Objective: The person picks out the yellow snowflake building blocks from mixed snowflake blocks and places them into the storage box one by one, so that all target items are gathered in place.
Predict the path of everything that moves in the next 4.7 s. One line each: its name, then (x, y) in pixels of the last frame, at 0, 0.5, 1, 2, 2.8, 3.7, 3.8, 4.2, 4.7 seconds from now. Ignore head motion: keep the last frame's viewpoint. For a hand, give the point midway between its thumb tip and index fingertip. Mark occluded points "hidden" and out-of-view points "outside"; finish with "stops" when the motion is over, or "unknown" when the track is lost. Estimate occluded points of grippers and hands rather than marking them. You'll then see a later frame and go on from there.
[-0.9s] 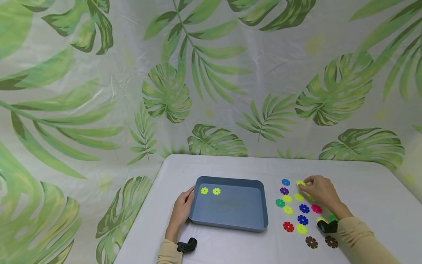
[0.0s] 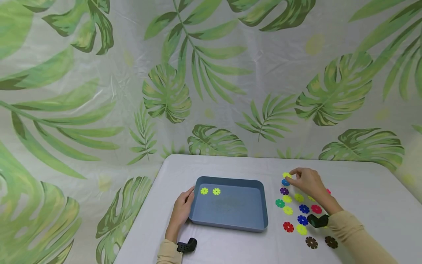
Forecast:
yellow snowflake block: (287, 176) (275, 173) (265, 172) (241, 178) (230, 183) (228, 189) stops
right hand: (290, 177) (279, 174) (268, 173) (244, 179) (232, 183) (231, 189) stops

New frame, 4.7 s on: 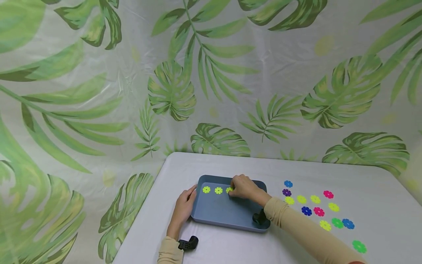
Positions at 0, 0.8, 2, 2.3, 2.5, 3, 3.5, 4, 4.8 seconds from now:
yellow snowflake block: (315, 199) (315, 199) (315, 199) (315, 199) (315, 199) (315, 199) (316, 199) (316, 200) (309, 194)
right hand: (233, 190) (240, 183) (294, 190) (305, 195) (311, 198) (314, 200) (316, 198) (316, 199) (310, 194)

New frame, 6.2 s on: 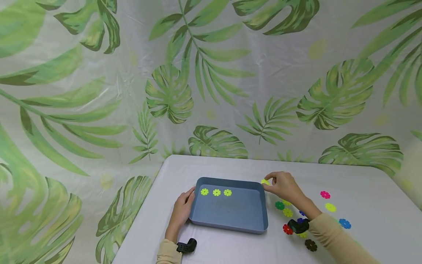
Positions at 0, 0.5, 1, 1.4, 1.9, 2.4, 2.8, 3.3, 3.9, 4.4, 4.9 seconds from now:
yellow snowflake block: (265, 182) (254, 186) (247, 188) (244, 190) (243, 190) (241, 189) (239, 191) stops
right hand: (266, 182) (255, 185) (248, 187) (245, 190) (244, 190) (242, 189) (241, 191) (242, 194) (242, 194) (244, 187) (267, 182)

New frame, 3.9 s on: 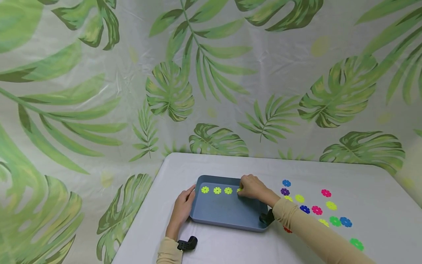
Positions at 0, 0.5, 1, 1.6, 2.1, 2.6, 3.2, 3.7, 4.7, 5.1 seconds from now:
yellow snowflake block: hidden hidden hidden hidden hidden (331, 205) (331, 206) (332, 206) (305, 190) (284, 187)
right hand: (242, 192) (245, 185) (268, 180) (311, 191) (326, 196) (334, 204) (333, 205) (333, 206) (306, 191) (286, 187)

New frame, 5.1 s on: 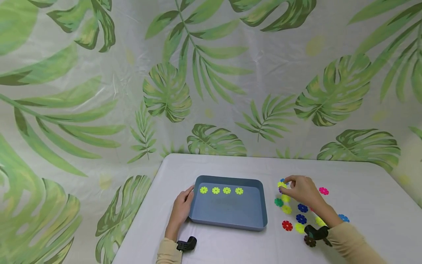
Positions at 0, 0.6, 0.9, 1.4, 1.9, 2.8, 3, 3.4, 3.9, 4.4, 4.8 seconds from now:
yellow snowflake block: (282, 186) (257, 189) (253, 190) (251, 190) (252, 191) stops
right hand: (284, 186) (259, 188) (253, 190) (252, 189) (254, 191) (255, 193) (255, 193) (257, 189) (283, 191) (299, 195) (299, 196)

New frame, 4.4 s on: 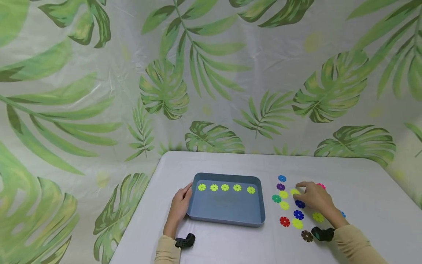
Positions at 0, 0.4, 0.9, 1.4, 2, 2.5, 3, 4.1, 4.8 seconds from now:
yellow snowflake block: (295, 193) (295, 193) (295, 193) (295, 192) (284, 183) (262, 176) (238, 179) (207, 190) (197, 198)
right hand: (297, 191) (297, 193) (297, 194) (297, 193) (286, 183) (265, 176) (240, 178) (209, 191) (200, 198)

